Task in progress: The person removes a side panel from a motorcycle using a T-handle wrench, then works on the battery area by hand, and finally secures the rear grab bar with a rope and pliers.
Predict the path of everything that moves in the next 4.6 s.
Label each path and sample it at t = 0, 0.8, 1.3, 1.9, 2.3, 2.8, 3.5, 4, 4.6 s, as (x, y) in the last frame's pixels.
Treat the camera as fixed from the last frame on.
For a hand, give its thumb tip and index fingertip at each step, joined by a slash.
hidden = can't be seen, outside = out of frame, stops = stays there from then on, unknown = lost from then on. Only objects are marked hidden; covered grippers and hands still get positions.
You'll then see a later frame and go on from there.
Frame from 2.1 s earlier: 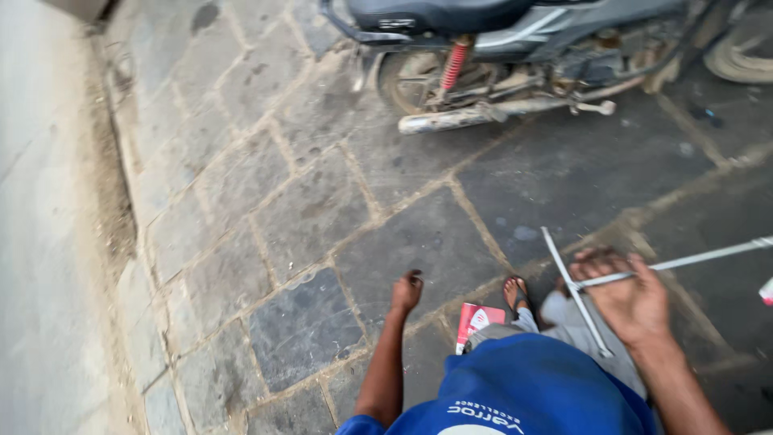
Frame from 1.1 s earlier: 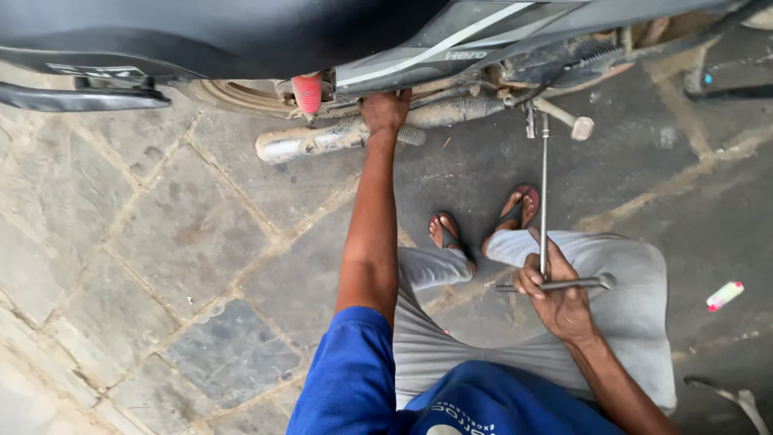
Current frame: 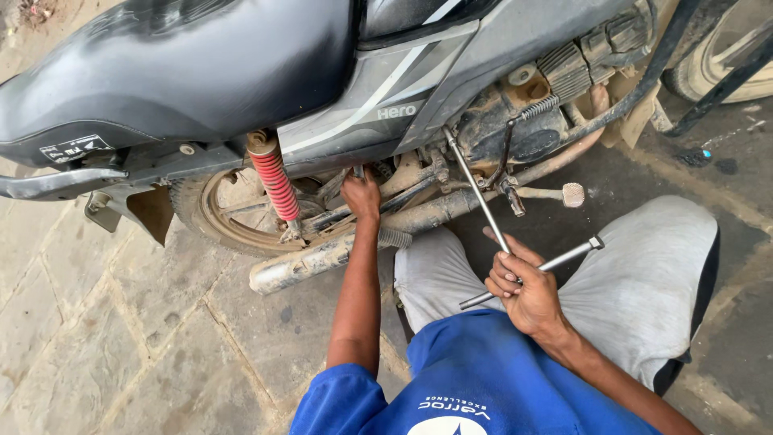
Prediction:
steel T-handle wrench: (489, 217) (488, 208) (489, 210) (516, 230) (538, 264) (547, 240) (537, 241) (543, 254) (557, 263)
left hand: (366, 167)/(360, 167) (363, 179)/(349, 172) (444, 158)/(442, 149) (609, 357)/(600, 324) (493, 262)/(517, 277) (536, 189)/(534, 190) (494, 190)/(510, 176) (492, 179)/(494, 164) (497, 175)/(505, 164)
right hand: (504, 255)/(486, 233) (509, 238)/(486, 222) (508, 245)/(490, 226) (573, 296)/(542, 264) (551, 351)/(539, 255) (551, 289)/(554, 278) (535, 264)/(545, 264) (542, 270)/(546, 271) (551, 274)/(556, 275)

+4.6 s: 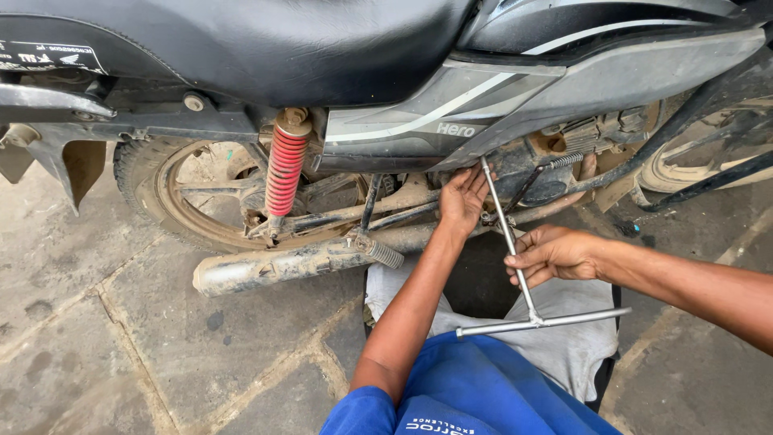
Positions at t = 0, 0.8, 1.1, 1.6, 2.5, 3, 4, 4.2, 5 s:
steel T-handle wrench: (513, 251) (515, 253) (511, 254) (509, 258) (511, 254) (505, 257) (636, 328) (638, 319) (638, 319)
grey Hero side panel: (528, 101) (528, 101) (528, 101) (528, 101) (528, 101) (528, 101) (528, 101) (528, 101) (491, 78)
left hand: (468, 172)/(475, 165) (464, 170)/(475, 164) (460, 168)/(470, 162) (465, 166)/(476, 160) (466, 157)/(480, 154) (457, 154)/(469, 151) (447, 155)/(432, 147) (447, 152)/(433, 147) (444, 148)/(434, 153)
right hand: (508, 259)/(509, 262) (508, 257)/(508, 261) (506, 257)/(509, 261) (512, 256)/(507, 260) (511, 251)/(501, 254) (502, 257)/(505, 267) (603, 291)/(610, 304) (627, 217)/(628, 217) outside/(622, 4)

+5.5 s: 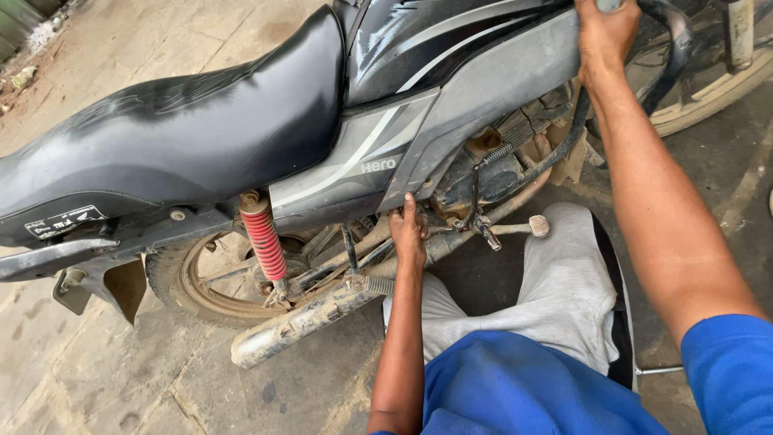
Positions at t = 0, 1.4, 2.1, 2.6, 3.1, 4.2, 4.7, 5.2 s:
grey Hero side panel: (432, 123) (536, 295) (639, 250) (585, 267) (550, 299) stops
left hand: (407, 195)/(411, 202) (461, 328)/(451, 324) (495, 306)/(501, 285) (474, 223)/(473, 217) (491, 210)/(494, 205) (448, 221)/(450, 212) (443, 214)/(446, 204) (355, 111)/(345, 97)

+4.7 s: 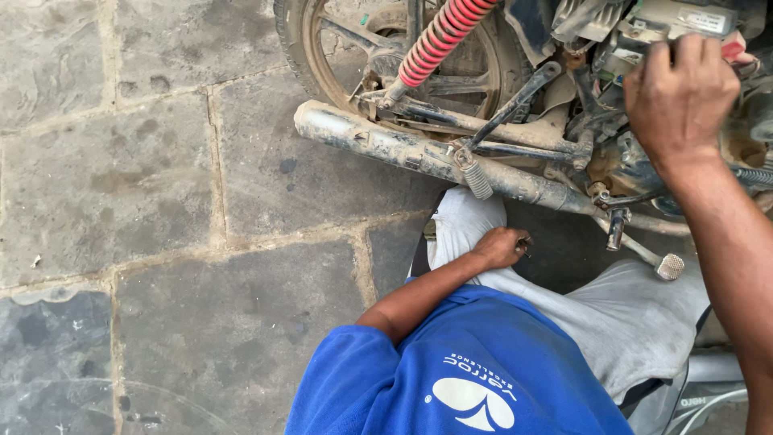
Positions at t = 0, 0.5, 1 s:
left hand: (523, 247)/(530, 241) (610, 117)/(616, 98) (678, 120)/(702, 95)
right hand: (668, 71)/(668, 68) (768, 112)/(759, 91) (746, 157)/(742, 139)

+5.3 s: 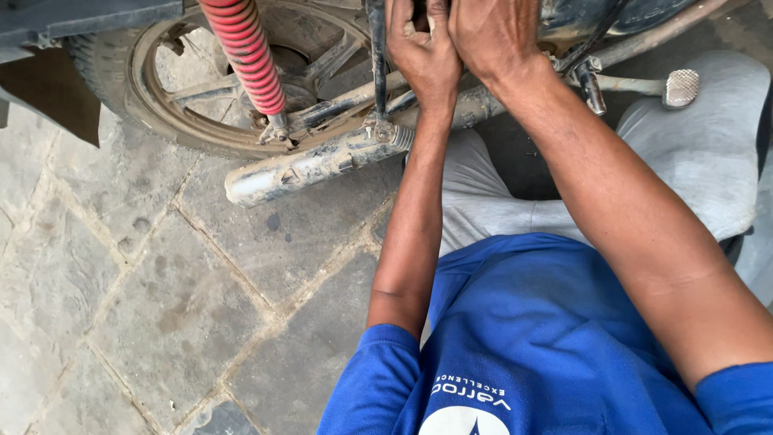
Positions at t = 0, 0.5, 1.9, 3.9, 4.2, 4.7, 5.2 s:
left hand: outside (441, 8)/(426, 8) (437, 53)/(407, 48) unknown

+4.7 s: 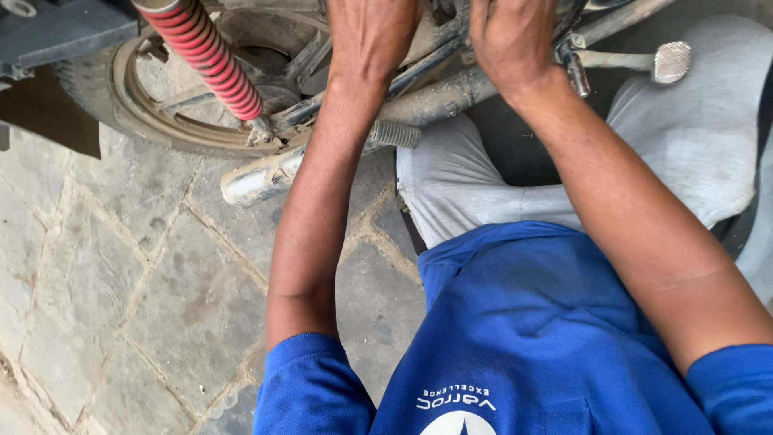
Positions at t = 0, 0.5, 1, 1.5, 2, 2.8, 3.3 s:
small red fuse: hidden hidden (570, 96) (711, 157) hidden hidden hidden
small red fuse: hidden outside outside outside outside (434, 46) (419, 80)

